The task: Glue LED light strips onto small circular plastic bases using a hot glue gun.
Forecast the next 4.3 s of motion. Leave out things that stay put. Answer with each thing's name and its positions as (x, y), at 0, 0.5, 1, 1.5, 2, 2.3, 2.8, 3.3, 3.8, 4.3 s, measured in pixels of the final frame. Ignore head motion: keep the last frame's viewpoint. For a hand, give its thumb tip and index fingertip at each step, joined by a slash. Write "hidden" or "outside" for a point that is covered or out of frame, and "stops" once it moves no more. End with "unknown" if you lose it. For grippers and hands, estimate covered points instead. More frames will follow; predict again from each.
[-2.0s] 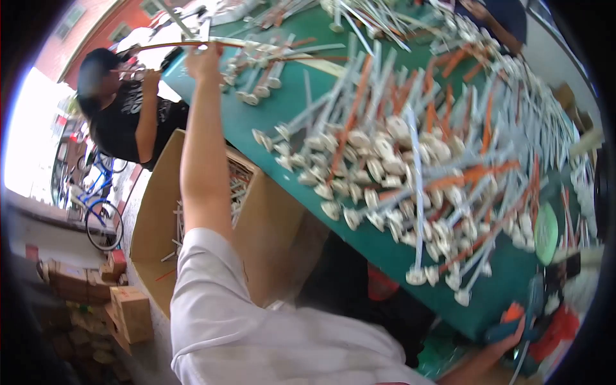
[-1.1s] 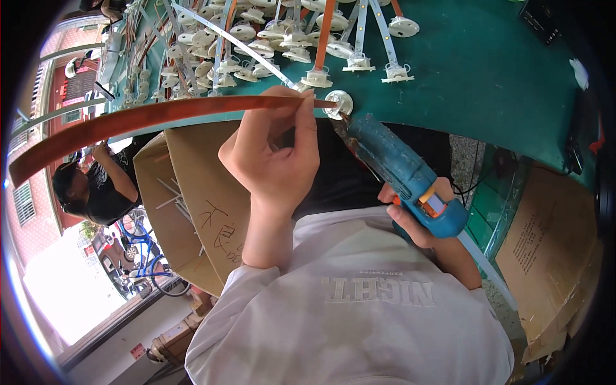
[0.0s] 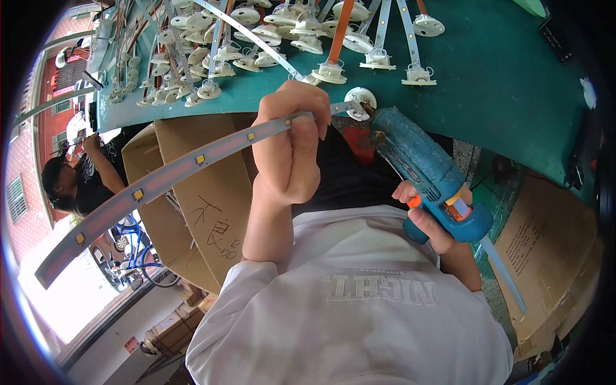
blue hot glue gun: (425, 168) (572, 140) (564, 117) (570, 113) (570, 120) (571, 124) (565, 121) (455, 174) (426, 168) (419, 173)
LED strip with round white base: (204, 158) (111, 60) hidden hidden hidden hidden hidden hidden hidden hidden
LED strip with round white base: hidden hidden hidden hidden hidden hidden (66, 90) (199, 105) (188, 127) (189, 133)
left hand: (308, 119)/(318, 101) (123, 53)/(128, 52) (198, 206)/(186, 191) (256, 314)/(267, 296) (115, 44)/(114, 42) (145, 41)/(150, 35) (85, 82)/(85, 79) (341, 90)/(337, 79) stops
right hand: (409, 212)/(412, 195) (561, 153)/(552, 128) (561, 134)/(552, 115) (569, 125)/(559, 106) (571, 140)/(558, 113) (568, 141)/(556, 117) (559, 129)/(547, 108) (434, 215)/(439, 192) (408, 204)/(412, 195) (404, 207)/(410, 203)

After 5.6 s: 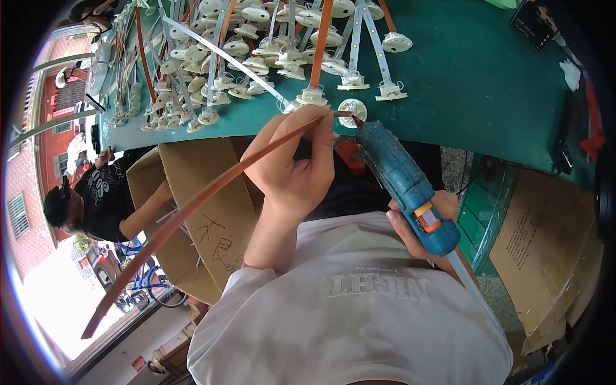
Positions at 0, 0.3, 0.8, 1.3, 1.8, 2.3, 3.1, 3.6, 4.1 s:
blue hot glue gun: (402, 180) (402, 181) (410, 186) (408, 180) (400, 188) (407, 180) (535, 86) stops
LED strip with round white base: (212, 191) (213, 180) (205, 126) (204, 140) (201, 136) (248, 113) (100, 85) hidden hidden
left hand: (325, 116)/(321, 106) (328, 114)/(324, 104) (324, 118)/(327, 103) (327, 123)/(335, 112) (328, 123)/(335, 114) (340, 119)/(349, 112) (142, 87)/(144, 83) (120, 66)/(123, 69) (139, 106)/(140, 106)
right hand: (392, 213)/(402, 205) (394, 211)/(403, 198) (401, 217)/(408, 209) (401, 212)/(409, 209) (397, 220)/(406, 212) (415, 212)/(427, 210) (529, 92)/(518, 80) (529, 96)/(517, 83) (537, 102)/(523, 89)

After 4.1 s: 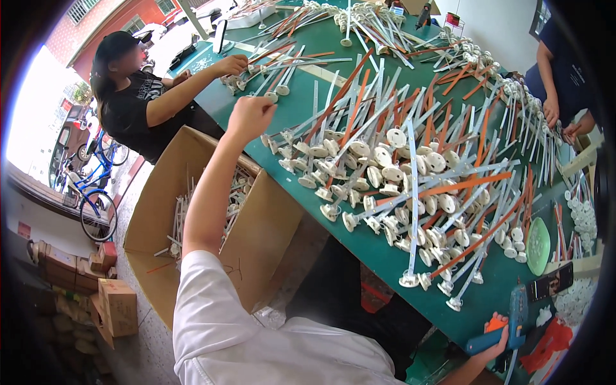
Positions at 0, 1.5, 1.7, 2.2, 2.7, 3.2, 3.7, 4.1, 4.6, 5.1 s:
blue hot glue gun: (516, 321) (442, 348) (423, 343) (415, 332) (416, 333) (419, 336) (417, 335) (418, 333) (429, 337) (421, 333)
LED strip with round white base: hidden (419, 232) (405, 237) (405, 232) (410, 233) (421, 232) (420, 231) (423, 232) (412, 255) (417, 262)
left hand: (276, 106)/(275, 106) (426, 284)/(416, 289) (425, 282)/(415, 288) (426, 282)/(417, 285) (428, 283)/(419, 287) (430, 285)/(422, 288) (432, 285)/(423, 286) (431, 284)/(424, 286) (421, 287)/(428, 276) (422, 291)/(429, 283)
right hand: (509, 328)/(507, 318) (423, 368)/(426, 355) (406, 362)/(408, 355) (396, 349)/(401, 346) (398, 348)/(402, 348) (402, 351)/(410, 349) (400, 351)/(407, 350) (401, 351)/(411, 347) (410, 356)/(414, 349) (402, 351)/(407, 350)

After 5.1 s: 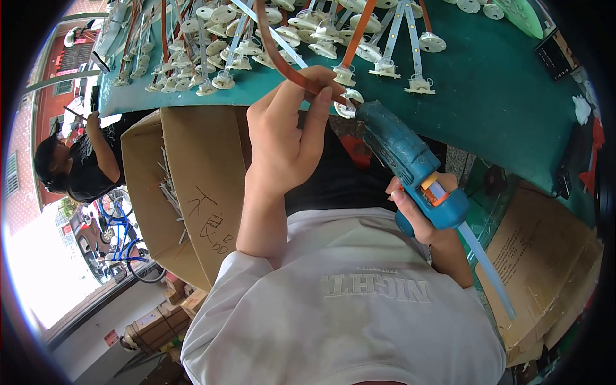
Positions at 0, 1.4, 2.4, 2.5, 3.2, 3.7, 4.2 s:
blue hot glue gun: (406, 157) (472, 168) (546, 136) (544, 129) (550, 133) (546, 125) (538, 123)
LED strip with round white base: (277, 60) (233, 89) hidden hidden hidden hidden hidden
left hand: (327, 89)/(331, 74) (257, 77)/(256, 67) (174, 37)/(174, 40) (174, 42)/(169, 45) (144, 45)/(144, 43) (147, 38)/(150, 38) (119, 43)/(121, 45)
right hand: (394, 194)/(400, 190) (485, 217)/(455, 195) (551, 149)/(535, 139) (551, 146)/(534, 137) (559, 156)/(535, 135) (552, 151)/(535, 139) (537, 130)/(522, 111)

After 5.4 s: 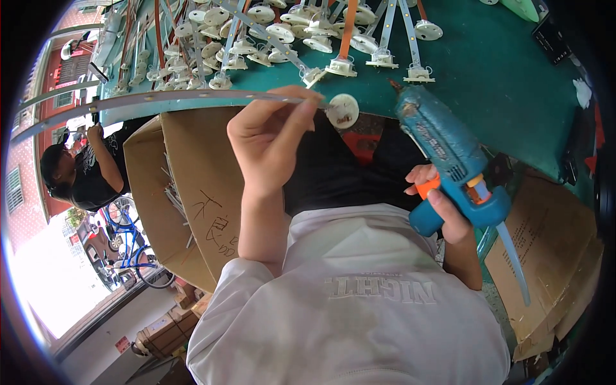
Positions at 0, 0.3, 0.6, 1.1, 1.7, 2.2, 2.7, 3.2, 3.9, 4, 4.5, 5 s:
blue hot glue gun: (448, 149) (439, 160) (434, 166) (546, 125) (557, 114) (561, 118) (551, 108) (454, 151) (415, 158) (415, 158) (416, 161) (413, 168)
LED strip with round white base: (183, 94) (209, 114) (203, 122) (132, 51) hidden hidden hidden hidden hidden hidden hidden hidden
LED strip with round white base: hidden hidden hidden hidden hidden hidden (102, 58) (195, 73) (194, 90) (194, 95) (195, 106) (209, 96)
left hand: (314, 109)/(306, 103) (290, 113)/(297, 95) (297, 116)/(306, 96) (147, 58)/(155, 57) (129, 43)/(131, 46) (154, 45)/(153, 43) (106, 68)/(113, 63) (326, 104)/(323, 97) (346, 95)/(340, 90) (345, 95)/(340, 88) (346, 94)/(341, 88) (339, 95)/(337, 89)
right hand: (431, 191)/(429, 175) (428, 206)/(427, 186) (422, 216)/(419, 192) (532, 157)/(521, 128) (553, 133)/(543, 118) (559, 134)/(549, 118) (548, 116)/(534, 101) (449, 209)/(433, 181) (408, 195)/(405, 193) (406, 195)/(403, 192) (406, 198)/(404, 193) (410, 205)/(413, 195)

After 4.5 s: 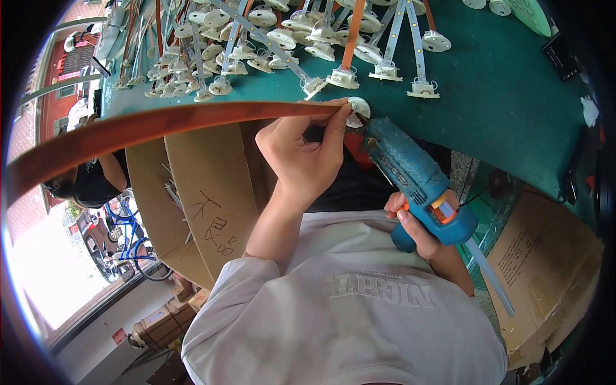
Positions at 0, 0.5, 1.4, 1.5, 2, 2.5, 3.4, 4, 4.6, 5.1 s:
blue hot glue gun: (414, 175) (410, 183) (408, 172) (410, 172) (554, 151) (552, 149) (400, 189) (392, 185) (393, 183) (394, 180)
LED strip with round white base: (193, 116) (207, 107) (197, 90) (184, 88) (142, 51) (187, 41) (199, 124) (197, 105) (195, 113) (181, 92)
left hand: (346, 107)/(341, 100) (339, 107)/(337, 101) (338, 103)/(340, 92) (328, 105)/(330, 94) (189, 55)/(183, 44) (235, 51)/(227, 43) (336, 113)/(336, 107) (332, 111)/(334, 104) (333, 110)/(332, 105) (341, 108)/(340, 101)
right hand: (402, 211)/(400, 206) (406, 219)/(409, 210) (399, 210)/(397, 195) (403, 217)/(400, 201) (532, 176)/(531, 147) (536, 165)/(530, 138) (395, 221)/(404, 217) (386, 220)/(393, 214) (387, 217)/(395, 211) (398, 214)/(403, 207)

